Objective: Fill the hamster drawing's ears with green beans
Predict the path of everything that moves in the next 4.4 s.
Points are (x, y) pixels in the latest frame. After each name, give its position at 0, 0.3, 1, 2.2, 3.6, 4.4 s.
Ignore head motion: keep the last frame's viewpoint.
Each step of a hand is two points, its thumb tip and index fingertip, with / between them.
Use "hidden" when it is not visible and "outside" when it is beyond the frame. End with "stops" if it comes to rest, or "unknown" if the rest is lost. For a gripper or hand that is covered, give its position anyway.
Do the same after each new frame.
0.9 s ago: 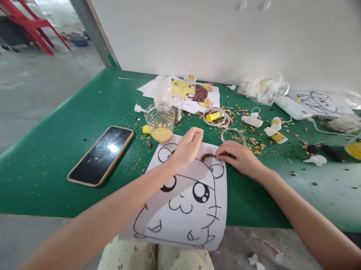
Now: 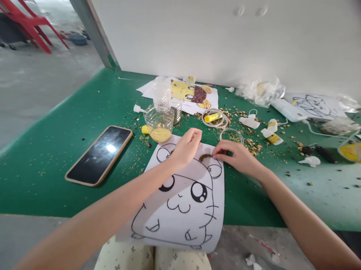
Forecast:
right hand: (216, 155)/(214, 157) (215, 156)/(214, 158) (219, 154)/(213, 156) (237, 108)/(236, 108) (222, 111)/(221, 115) (213, 158)/(213, 159)

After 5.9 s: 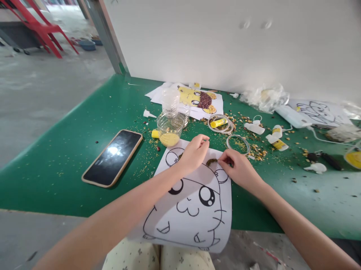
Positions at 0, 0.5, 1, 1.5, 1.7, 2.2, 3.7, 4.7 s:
left hand: (206, 142)/(211, 142) (209, 158)/(220, 160) (210, 159)/(218, 161) (209, 160)/(218, 163) (208, 158)/(218, 158) (210, 201)/(218, 187) (137, 179)/(136, 165) (128, 196)/(134, 184)
right hand: (221, 161)/(223, 165) (223, 157)/(224, 160) (221, 159)/(223, 163) (221, 160)/(223, 163) (227, 155)/(227, 160) (252, 157)/(247, 160) (233, 168)/(234, 159) (244, 162)/(244, 154)

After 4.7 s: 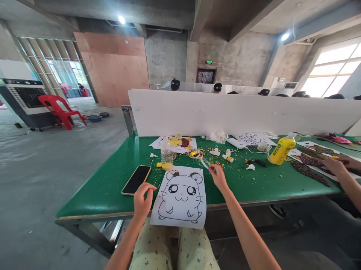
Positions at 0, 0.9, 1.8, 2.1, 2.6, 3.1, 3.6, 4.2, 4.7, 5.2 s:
thin white tape roll: (205, 164) (195, 172) (194, 169) (193, 169) (190, 172) (190, 176) (189, 166) (185, 170) (186, 174) (188, 171)
left hand: (155, 186)/(156, 184) (187, 177)/(189, 177) (192, 181)/(196, 181) (192, 181)/(197, 182) (191, 180)/(196, 177) (194, 188)/(196, 191) (196, 175)/(195, 174) (191, 177)/(189, 172) (191, 178)/(188, 173) unknown
right hand: (207, 169)/(207, 165) (204, 170)/(200, 166) (199, 180)/(196, 174) (198, 182)/(194, 180) (196, 190)/(192, 193) (199, 187)/(194, 183) (199, 170)/(197, 171) (197, 165)/(197, 163) (202, 171)/(202, 168) (201, 167)/(201, 168)

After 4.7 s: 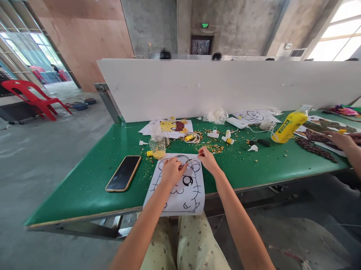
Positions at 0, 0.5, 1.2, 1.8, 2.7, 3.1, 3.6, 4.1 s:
thin white tape roll: (180, 160) (181, 158) (183, 152) (174, 149) stops
short white tape strip: (193, 158) (194, 158) (202, 164) (193, 155) (193, 156) (193, 156) (194, 155) (189, 156)
right hand: (198, 156)/(198, 154) (197, 153)/(197, 153) (212, 165)/(209, 159) (197, 152)/(197, 150) (195, 152)/(195, 151) (195, 152)/(194, 151) (195, 150)/(195, 148) (189, 152)/(189, 149)

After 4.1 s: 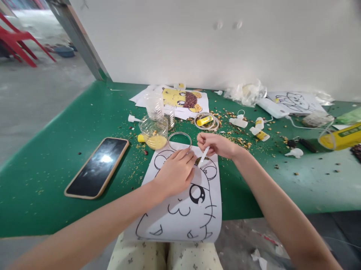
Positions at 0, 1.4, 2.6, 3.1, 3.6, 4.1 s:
right hand: (204, 149)/(205, 143) (207, 153)/(206, 149) (212, 152)/(213, 146) (205, 153)/(206, 147) (207, 155)/(207, 149) (205, 152)/(205, 147)

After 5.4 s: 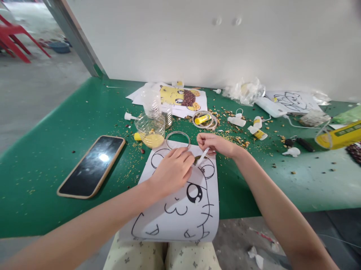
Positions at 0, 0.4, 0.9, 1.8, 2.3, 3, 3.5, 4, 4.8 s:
left hand: (192, 166)/(193, 163) (192, 166)/(192, 164) (191, 165)/(191, 165) (188, 170)/(201, 164) (188, 170)/(200, 163) (188, 170)/(201, 162) (188, 170)/(200, 161) (191, 170)/(200, 161) (191, 173)/(196, 169)
right hand: (204, 149)/(204, 144) (204, 148)/(204, 143) (203, 147)/(204, 143) (203, 148)/(204, 143) (204, 149)/(205, 145) (207, 154)/(209, 150) (204, 159)/(204, 153) (203, 161)/(204, 161) (204, 161)/(204, 162)

